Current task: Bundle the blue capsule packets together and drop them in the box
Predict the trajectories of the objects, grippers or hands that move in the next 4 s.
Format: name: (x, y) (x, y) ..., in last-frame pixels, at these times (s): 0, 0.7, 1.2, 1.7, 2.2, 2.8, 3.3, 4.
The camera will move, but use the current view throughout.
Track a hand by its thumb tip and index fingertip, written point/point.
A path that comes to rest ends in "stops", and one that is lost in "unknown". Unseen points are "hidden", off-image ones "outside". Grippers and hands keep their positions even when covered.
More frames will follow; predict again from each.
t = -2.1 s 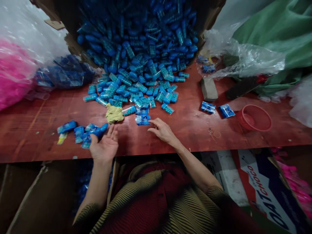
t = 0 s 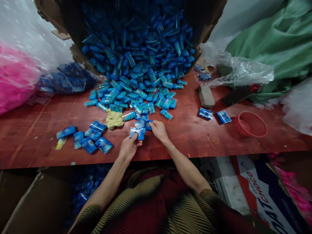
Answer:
blue printed wrapper sleeve: (137, 133) (143, 128) (144, 127) (144, 127) (144, 128) (149, 133) (147, 131) (145, 132)
blue capsule packet: (166, 114) (166, 114) (166, 114) (164, 112) (162, 122) (169, 124) (163, 127) (161, 128)
left hand: (140, 133)/(138, 135) (147, 128)/(145, 129) (149, 126)/(149, 128) (143, 131)/(144, 134) (143, 133)/(145, 136) (150, 134)/(149, 137) (144, 134)/(146, 136) (142, 135)/(143, 139)
right hand: (149, 123)/(150, 129) (148, 127)/(148, 130) (151, 123)/(154, 130) (163, 117)/(164, 114) (161, 123)/(161, 112) (152, 130)/(153, 124) (159, 125)/(162, 118) (163, 130)/(160, 121)

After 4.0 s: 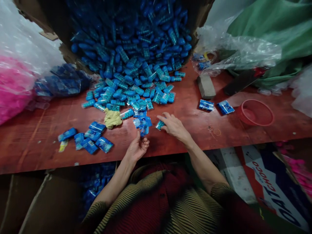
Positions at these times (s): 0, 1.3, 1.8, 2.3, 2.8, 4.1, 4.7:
blue printed wrapper sleeve: (144, 129) (143, 129) (144, 130) (145, 132) (146, 136) (140, 135) (106, 134)
blue capsule packet: (160, 124) (159, 128) (157, 129) (152, 134) (149, 139) (142, 136) (106, 134)
left hand: (141, 132)/(142, 136) (140, 129)/(143, 130) (140, 129)/(144, 130) (143, 129)/(145, 131) (145, 132)/(148, 127) (137, 132)/(141, 129) (133, 130)/(136, 130)
right hand: (163, 126)/(159, 117) (159, 130)/(157, 123) (158, 133)/(156, 125) (152, 137)/(149, 129) (151, 144)/(150, 124) (150, 142)/(147, 128) (147, 122)/(148, 122)

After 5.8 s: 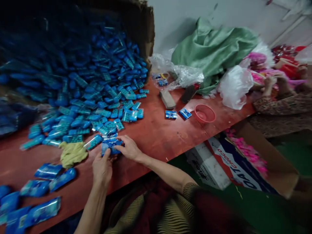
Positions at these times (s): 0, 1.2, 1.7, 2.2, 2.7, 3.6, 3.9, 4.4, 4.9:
blue printed wrapper sleeve: (112, 147) (111, 149) (112, 148) (112, 147) (114, 149) (112, 153) (112, 154) stops
blue capsule packet: hidden hidden hidden hidden (134, 119) (126, 153) (128, 153) (128, 154) (125, 157)
left hand: (112, 148)/(109, 147) (112, 150)/(112, 150) (111, 149)/(111, 149) (115, 146)/(115, 147) (110, 152)/(112, 158) (109, 156)/(112, 160) (109, 156)/(113, 161) (106, 161)/(111, 159) (108, 158)/(112, 158)
right hand: (113, 147)/(112, 142) (117, 146)/(113, 145) (115, 147)/(116, 149) (116, 143)/(121, 149) (133, 119)/(133, 117) (132, 153)/(125, 150) (132, 155)/(124, 151) (132, 157)/(124, 151) (131, 161)/(123, 153)

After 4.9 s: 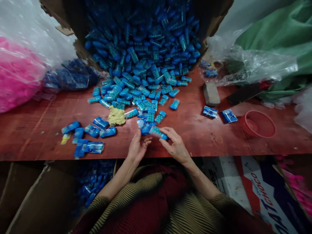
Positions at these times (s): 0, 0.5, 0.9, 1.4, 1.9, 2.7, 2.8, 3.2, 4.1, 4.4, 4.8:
blue printed wrapper sleeve: (145, 128) (145, 130) (145, 130) (144, 130) (147, 130) (153, 134) (153, 134) (154, 135) stops
blue capsule packet: (158, 133) (157, 135) (157, 135) (152, 136) stops
left hand: (141, 129)/(144, 130) (141, 128)/(142, 128) (141, 127)/(140, 131) (147, 128)/(146, 128) (149, 130)/(150, 129) (153, 135)/(157, 131) (154, 137)/(158, 133) (156, 138)/(160, 136) (157, 137)/(160, 135) (159, 139)/(161, 134) (157, 136)/(159, 134)
right hand: (162, 138)/(158, 129) (162, 142)/(157, 132) (160, 142)/(156, 132) (155, 142)/(151, 132) (157, 141)/(155, 133) (156, 150)/(153, 125) (156, 150)/(153, 125) (156, 148)/(153, 125) (158, 144)/(154, 125) (159, 144)/(154, 126) (157, 143)/(154, 125)

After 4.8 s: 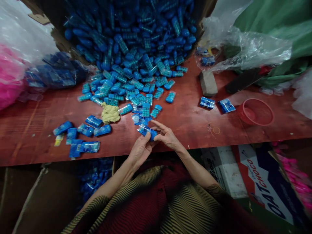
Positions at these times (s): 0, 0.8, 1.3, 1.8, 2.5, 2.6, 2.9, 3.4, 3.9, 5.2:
blue printed wrapper sleeve: (102, 131) (102, 131) (102, 131) (102, 131) (90, 133) stops
blue capsule packet: (102, 131) (102, 131) (102, 131) (102, 131) (90, 133) stops
blue capsule packet: (148, 133) (148, 133) (147, 136) (67, 142) hidden hidden hidden hidden hidden hidden
left hand: (151, 131)/(154, 129) (153, 133)/(156, 131) (151, 136)/(153, 134) (82, 136)/(64, 132) (103, 129)/(93, 123) (113, 128)/(107, 120) (138, 129)/(135, 121) (138, 125)/(135, 123) (138, 122)/(137, 123) (137, 122)/(137, 124)
right hand: (152, 139)/(149, 121) (151, 141)/(148, 123) (148, 147)/(144, 126) (131, 131)/(126, 123) (110, 113)/(108, 113) (118, 119)/(112, 115) (144, 124)/(142, 120) (145, 121)/(143, 118) (144, 123)/(144, 118) (143, 117)/(145, 125)

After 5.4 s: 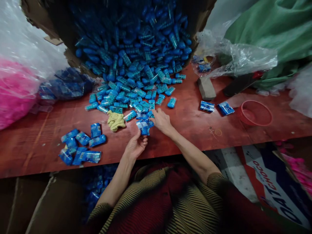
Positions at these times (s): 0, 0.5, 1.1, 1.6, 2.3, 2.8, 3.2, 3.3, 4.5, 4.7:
blue capsule packet: (151, 115) (154, 119) (158, 126) (157, 128) (156, 130) (156, 132) (156, 132) (156, 132) (150, 139) (150, 140)
left hand: (142, 129)/(142, 132) (141, 131)/(143, 135) (142, 133)/(145, 135) (142, 133)/(145, 137) (140, 132)/(142, 135) (139, 131)/(143, 134) (139, 131)/(142, 135) (140, 131)/(143, 135) (148, 135)/(148, 131) (149, 137)/(151, 131)
right hand: (151, 118)/(151, 114) (153, 121)/(152, 118) (161, 124)/(160, 117) (158, 129)/(159, 119) (158, 134)/(160, 124) (158, 137)/(160, 125) (158, 138)/(160, 126) (158, 138)/(160, 126) (152, 143)/(149, 136) (153, 145)/(153, 125)

